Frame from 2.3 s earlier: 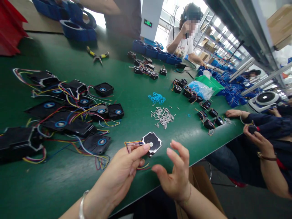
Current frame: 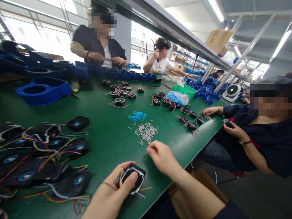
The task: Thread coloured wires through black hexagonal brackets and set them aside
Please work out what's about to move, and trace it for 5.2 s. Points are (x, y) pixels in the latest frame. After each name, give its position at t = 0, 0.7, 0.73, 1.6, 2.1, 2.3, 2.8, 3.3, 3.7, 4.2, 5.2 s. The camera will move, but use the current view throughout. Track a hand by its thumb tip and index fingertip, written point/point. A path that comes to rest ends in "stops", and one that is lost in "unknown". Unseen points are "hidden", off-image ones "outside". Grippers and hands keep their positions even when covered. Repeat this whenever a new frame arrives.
black fan module with white bracket and coloured wires: (133, 178) (125, 166) (124, 165) (128, 166) (130, 166) (131, 167) (137, 169) (134, 171) (134, 173) (139, 177) (137, 179)
left hand: (138, 172)/(138, 164) (130, 167)/(123, 159) (129, 167)/(123, 159) (132, 170)/(125, 159) (133, 171)/(127, 161) (134, 171)/(127, 160) (139, 170)/(132, 163) (137, 168)/(134, 160) (137, 171)/(136, 163) (140, 171)/(138, 162) (139, 174)/(134, 167)
right hand: (147, 151)/(147, 154) (152, 148)/(151, 149) (152, 148)/(151, 148) (143, 154)/(144, 156) (141, 158)/(142, 161) (143, 158)/(144, 161) (153, 143)/(154, 145) (142, 151)/(144, 152) (141, 156)/(142, 159) (144, 166)/(148, 162) (146, 159)/(149, 164)

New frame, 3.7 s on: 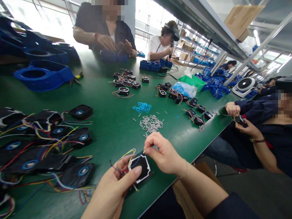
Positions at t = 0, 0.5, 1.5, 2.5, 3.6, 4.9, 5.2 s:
black fan module with white bracket and coloured wires: (139, 168) (144, 173) (143, 175) (146, 178) (139, 176) (125, 167) (117, 118)
left hand: (143, 166)/(140, 156) (146, 167)/(142, 155) (145, 170)/(139, 161) (150, 174)/(140, 163) (144, 167)/(128, 154) (120, 160)/(101, 154) (95, 163)/(87, 162)
right hand: (146, 151)/(148, 153) (150, 162)/(154, 157) (152, 154)/(155, 159) (147, 161)/(149, 161) (146, 152)/(149, 154) (123, 186)/(121, 169) (111, 121)/(115, 111)

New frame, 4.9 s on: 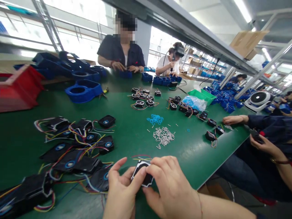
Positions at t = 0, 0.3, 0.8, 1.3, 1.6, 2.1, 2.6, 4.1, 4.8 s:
black fan module with white bracket and coloured wires: (143, 173) (135, 126) (135, 105) stops
black fan module with white bracket and coloured wires: (107, 122) (107, 122) (102, 126) (152, 149) (149, 175) (146, 171) (144, 169) (147, 172) (151, 185)
left hand: (145, 165)/(127, 158) (125, 164)/(116, 164) (120, 172)/(113, 170) (129, 168)/(126, 157) (163, 178)/(154, 161) (147, 167)/(146, 163) (133, 163)/(141, 162) (144, 164)/(144, 162) (151, 166)/(152, 167)
right hand: (148, 188)/(146, 172) (133, 129)/(136, 120) (95, 131)/(92, 120) (158, 135)/(145, 145) (166, 166)/(165, 168) (164, 143)/(164, 144) (168, 161)/(165, 158) (159, 150)/(159, 152) (160, 170)/(162, 167)

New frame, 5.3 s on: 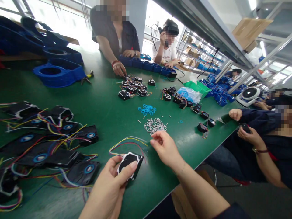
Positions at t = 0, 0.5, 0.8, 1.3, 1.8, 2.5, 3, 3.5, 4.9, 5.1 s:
black fan module with white bracket and coloured wires: (130, 166) (128, 167) (132, 168) (137, 169) (135, 167) (139, 171) (142, 180) (134, 179) hidden hidden
black fan module with white bracket and coloured wires: (88, 135) (88, 135) (88, 135) (88, 135) (88, 135) (88, 135) (88, 135) (88, 135) (88, 135) (80, 147)
left hand: (137, 163)/(129, 157) (138, 164)/(128, 153) (142, 167)/(130, 157) (144, 169)/(136, 157) (143, 164)/(138, 159) (148, 171)/(144, 165) (149, 178)/(146, 173) (142, 174)/(143, 167) unknown
right hand: (150, 143)/(150, 140) (156, 139)/(156, 141) (146, 158)/(148, 162) (146, 156)/(150, 161) (159, 135)/(157, 136) (144, 157)/(146, 157) (148, 164)/(150, 165) (138, 214)/(128, 172) (80, 109)/(84, 105) (67, 166)/(56, 140)

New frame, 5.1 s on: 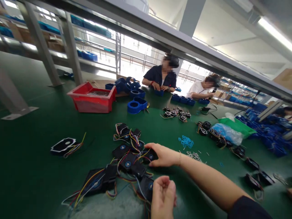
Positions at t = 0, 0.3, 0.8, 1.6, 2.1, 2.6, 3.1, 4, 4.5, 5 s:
black fan module with white bracket and coloured wires: (150, 156) (181, 159) (205, 217) (192, 182) (195, 190) (194, 191) (191, 185) (197, 198) (188, 188) (198, 203)
left hand: (171, 180)/(168, 181) (176, 180)/(168, 175) (232, 217)/(218, 199) (204, 182)/(197, 169) (207, 188)/(199, 174) (208, 188)/(197, 174) (203, 184)/(187, 168) (210, 194)/(197, 182) (201, 181)/(192, 175) (211, 194)/(190, 167)
right hand: (150, 168)/(145, 147) (192, 151)/(183, 153) (223, 195)/(210, 200) (216, 179)/(215, 180) (216, 188)/(214, 186) (217, 198)/(216, 187) (206, 167)/(205, 169) (208, 184)/(211, 189) (200, 166)/(201, 168) (208, 177)/(206, 178)

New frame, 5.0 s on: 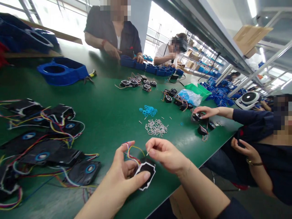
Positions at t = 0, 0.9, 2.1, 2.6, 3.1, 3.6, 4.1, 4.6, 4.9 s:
black fan module with white bracket and coloured wires: (145, 175) (149, 187) (143, 174) (144, 176) (147, 181) (146, 174) (140, 164) (113, 134) (107, 89)
left hand: (150, 167)/(134, 144) (157, 180)/(147, 156) (150, 170)/(147, 164) (152, 174)/(153, 166) (156, 176)/(156, 172) (154, 173)/(151, 168) (142, 160)/(140, 159) (119, 159)/(109, 151) (106, 164)/(100, 159)
right hand: (149, 150)/(150, 150) (151, 170)/(154, 167) (162, 135)/(161, 137) (146, 160)/(148, 160) (148, 164)/(150, 165) (164, 135)/(164, 136) (157, 148)/(155, 138) (114, 136)/(116, 122) (90, 104)/(90, 96)

